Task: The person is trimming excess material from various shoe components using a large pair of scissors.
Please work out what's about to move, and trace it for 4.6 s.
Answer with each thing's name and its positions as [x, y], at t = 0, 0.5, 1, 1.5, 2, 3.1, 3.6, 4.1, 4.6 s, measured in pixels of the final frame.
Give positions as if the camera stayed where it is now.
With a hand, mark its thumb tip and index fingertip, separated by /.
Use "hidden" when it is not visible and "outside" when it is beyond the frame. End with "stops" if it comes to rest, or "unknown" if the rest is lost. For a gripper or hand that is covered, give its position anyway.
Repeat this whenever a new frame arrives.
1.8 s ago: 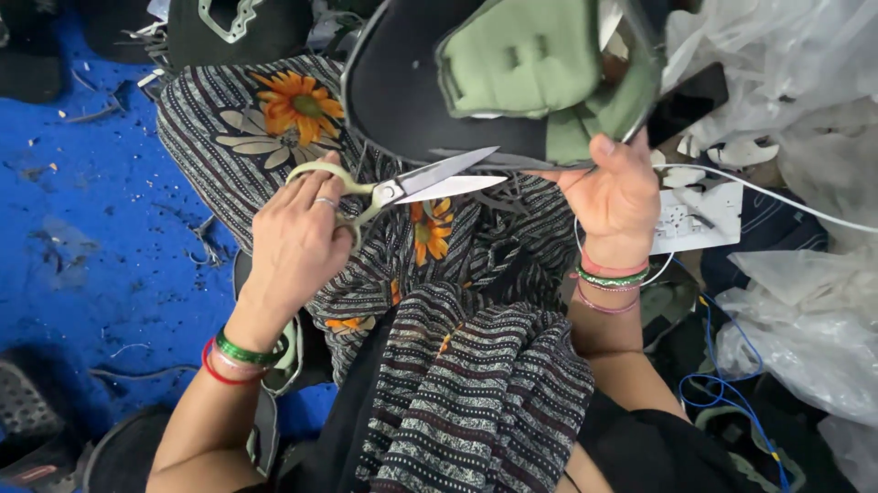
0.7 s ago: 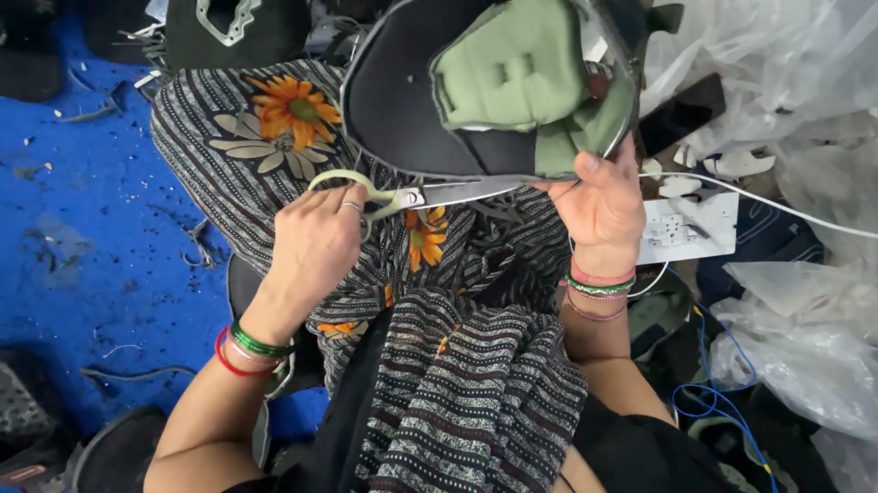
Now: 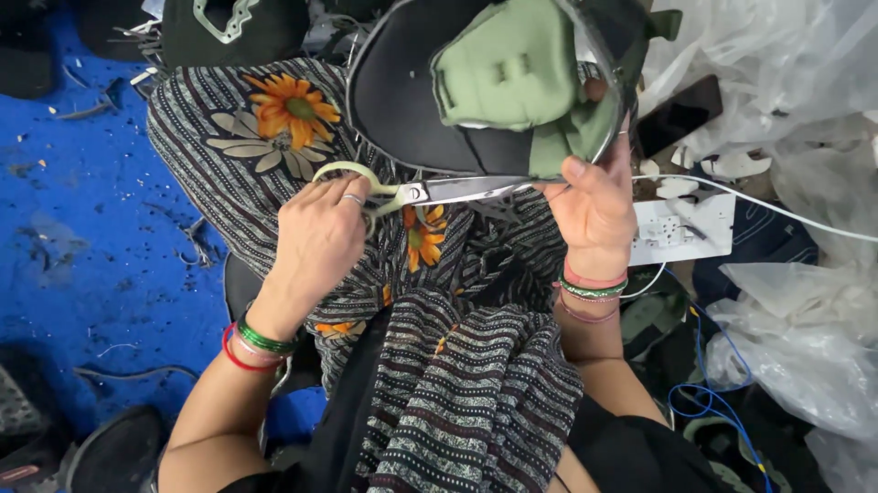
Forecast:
large scissors with pale yellow handles: [412, 193] [427, 211] [392, 200] [419, 193] [285, 77] [275, 100] [230, 86] [319, 90] [438, 206]
black shoe upper with green lining: [491, 85] [485, 84] [505, 77] [475, 79] [466, 127] [422, 109] [402, 113] [510, 105] [592, 85]
left hand: [353, 216]/[363, 185] [367, 217]/[377, 200] [339, 217]/[343, 193] [361, 213]/[368, 190] [377, 150]/[313, 100] [368, 147]/[331, 146] [335, 129]/[296, 142] [370, 151]/[345, 115] [393, 232]/[396, 197]
right hand: [568, 167]/[590, 88] [577, 157]/[587, 87] [584, 158]/[600, 78] [551, 160]/[575, 88] [530, 147]/[542, 95] [520, 116]/[536, 92] [535, 123]/[589, 78] [588, 105]/[543, 75] [663, 112]/[629, 76]

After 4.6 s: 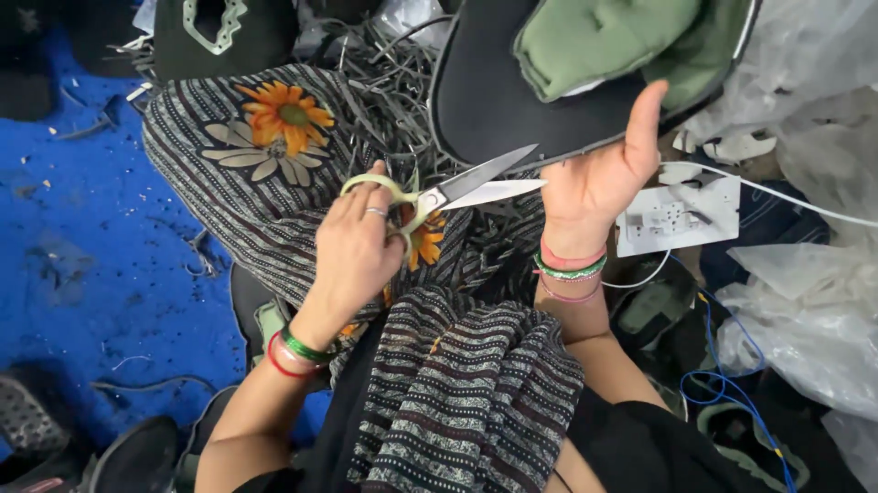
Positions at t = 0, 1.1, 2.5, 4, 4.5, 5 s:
large scissors with pale yellow handles: [431, 200] [434, 191] [468, 224] [427, 229] [409, 229] [356, 154]
black shoe upper with green lining: [583, 66] [590, 60] [537, 96] [529, 132] [542, 108] [531, 165]
left hand: [386, 229]/[387, 193] [394, 218]/[399, 199] [479, 290]/[490, 278] [430, 306]/[449, 295] [399, 307]/[414, 307] [415, 216]/[390, 172]
right hand: [659, 91]/[621, 55] [653, 104]/[629, 58] [548, 120]/[567, 79] [485, 194]/[514, 139] [489, 181]/[513, 135] [590, 125]/[564, 108]

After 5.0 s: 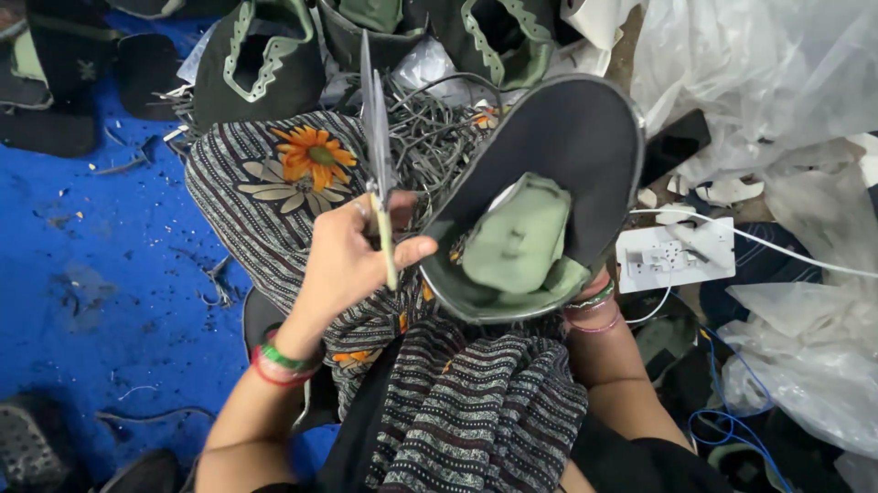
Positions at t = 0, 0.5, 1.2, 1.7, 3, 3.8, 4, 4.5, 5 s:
large scissors with pale yellow handles: [379, 192] [373, 117] [315, 61] [319, 66] [425, 154] [391, 248] [394, 246] [440, 255] [455, 264]
black shoe upper with green lining: [535, 205] [494, 145] outside outside hidden hidden hidden hidden hidden
black shoe upper with green lining: [497, 38] [497, 38] [497, 38] outside [509, 170] [511, 121] [490, 118] [465, 139] [451, 147]
left hand: [430, 247]/[408, 208] [428, 162]/[408, 173] [370, 84]/[376, 87] [367, 89]/[389, 90] [482, 183]/[471, 182] [430, 286]/[398, 292] [398, 283]/[377, 271] [396, 284]/[404, 270] [437, 310]/[418, 291]
right hand: [589, 169]/[564, 155] [613, 162]/[576, 128] outside outside [519, 211]/[523, 182] [637, 139]/[600, 90] [658, 116]/[602, 92] [650, 115]/[587, 101] [635, 118]/[578, 101]

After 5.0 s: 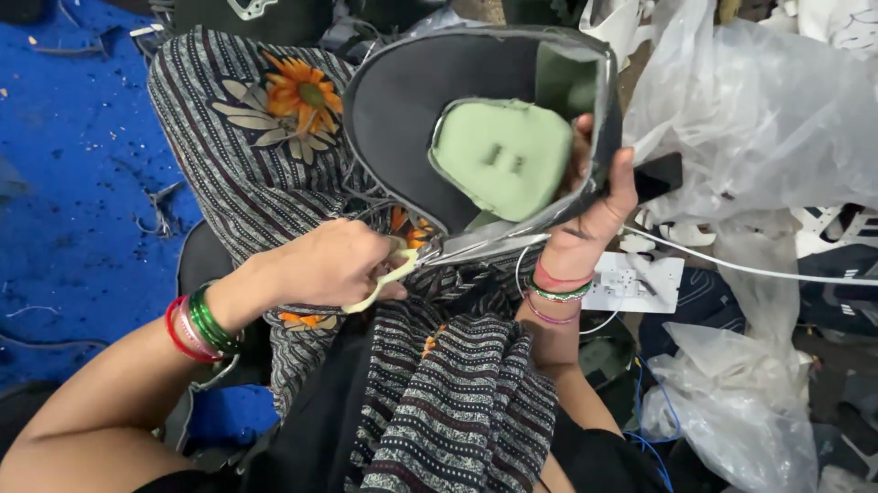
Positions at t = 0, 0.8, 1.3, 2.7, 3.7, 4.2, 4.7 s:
large scissors with pale yellow handles: [428, 253] [439, 254] [446, 244] [446, 237] [443, 255] [447, 255] [453, 242]
black shoe upper with green lining: [483, 134] [484, 134] [496, 122] [537, 117] stops
left hand: [402, 297]/[383, 274] [404, 293]/[400, 279] [431, 299]/[402, 282] [429, 296]/[402, 273] [398, 308]/[399, 290] [424, 306]/[398, 290] [432, 296]/[406, 284]
right hand: [631, 154]/[582, 123] [622, 168]/[584, 137] [614, 181]/[589, 137] [576, 193]/[584, 146] [566, 219]/[571, 172] [549, 224]/[556, 176] [521, 226]/[534, 175]

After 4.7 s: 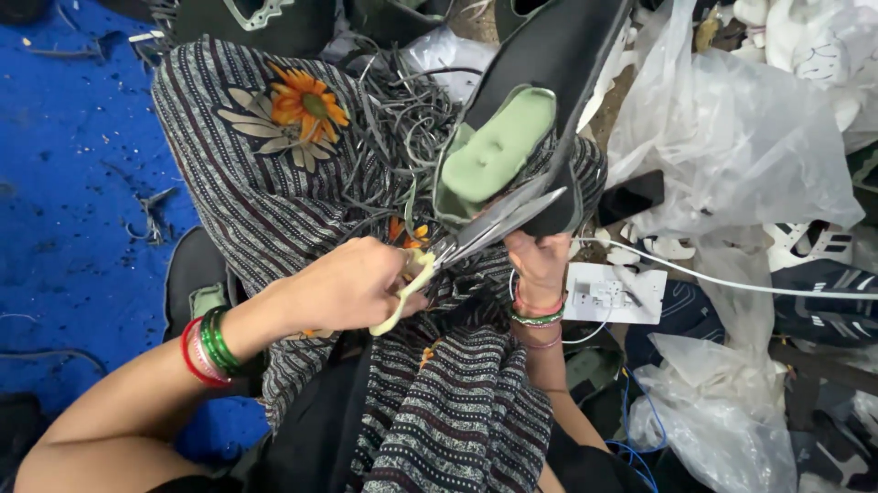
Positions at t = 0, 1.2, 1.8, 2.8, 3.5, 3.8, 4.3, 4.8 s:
large scissors with pale yellow handles: [443, 252] [374, 131] [332, 125] [383, 187] [394, 198] [406, 206] [422, 216] [412, 255]
black shoe upper with green lining: [521, 130] [532, 142] [460, 87] [512, 105] [504, 107] [513, 107] [498, 106] [478, 98]
left hand: [422, 305]/[397, 294] [419, 210]/[401, 174] [430, 148]/[407, 163] [320, 186]/[322, 175] [336, 202]/[333, 194] [360, 213]/[355, 208] [385, 224]/[376, 215] [423, 303]/[423, 297]
right hand: [510, 238]/[522, 189] [581, 217]/[565, 231] [559, 191]/[517, 136] [600, 173]/[578, 125] [592, 180]/[586, 135] [590, 181]/[595, 137] [575, 178]/[572, 139] [569, 158]/[545, 129]

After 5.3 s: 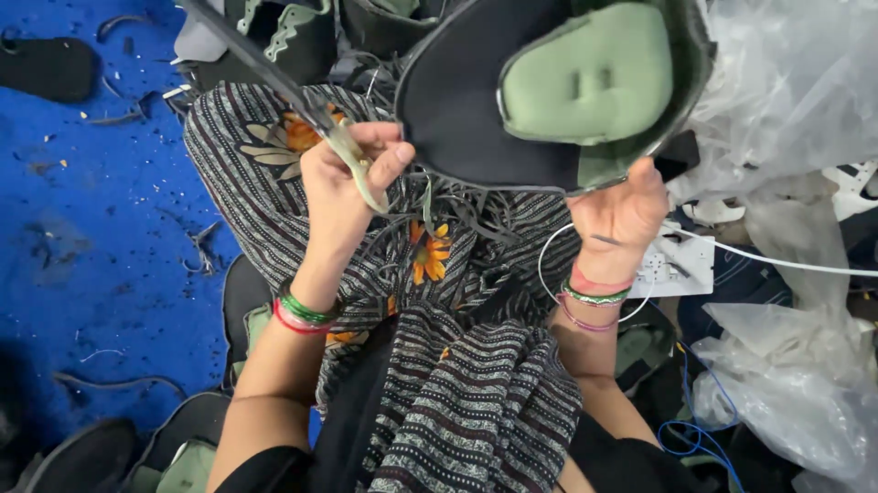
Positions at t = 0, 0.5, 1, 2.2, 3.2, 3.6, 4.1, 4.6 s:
large scissors with pale yellow handles: [322, 120] [360, 97] [418, 140] [466, 275] [463, 284] [460, 275] [458, 267] [470, 262]
black shoe upper with green lining: [551, 89] [534, 98] [597, 91] [635, 123] [640, 129] [655, 130] [647, 135] [613, 136]
left hand: [401, 150]/[393, 134] [421, 137]/[404, 137] [461, 195]/[458, 211] [452, 327]/[458, 309] [446, 336]/[461, 323] [451, 328]/[462, 318] [450, 326]/[457, 319] [473, 318]/[472, 311]
right hand: [641, 163]/[621, 106] [633, 172]/[608, 108] [569, 144]/[571, 128] [617, 144]/[616, 156] [584, 175]/[592, 161] [580, 181]/[591, 164] [575, 187]/[584, 171] [561, 183]/[572, 167]

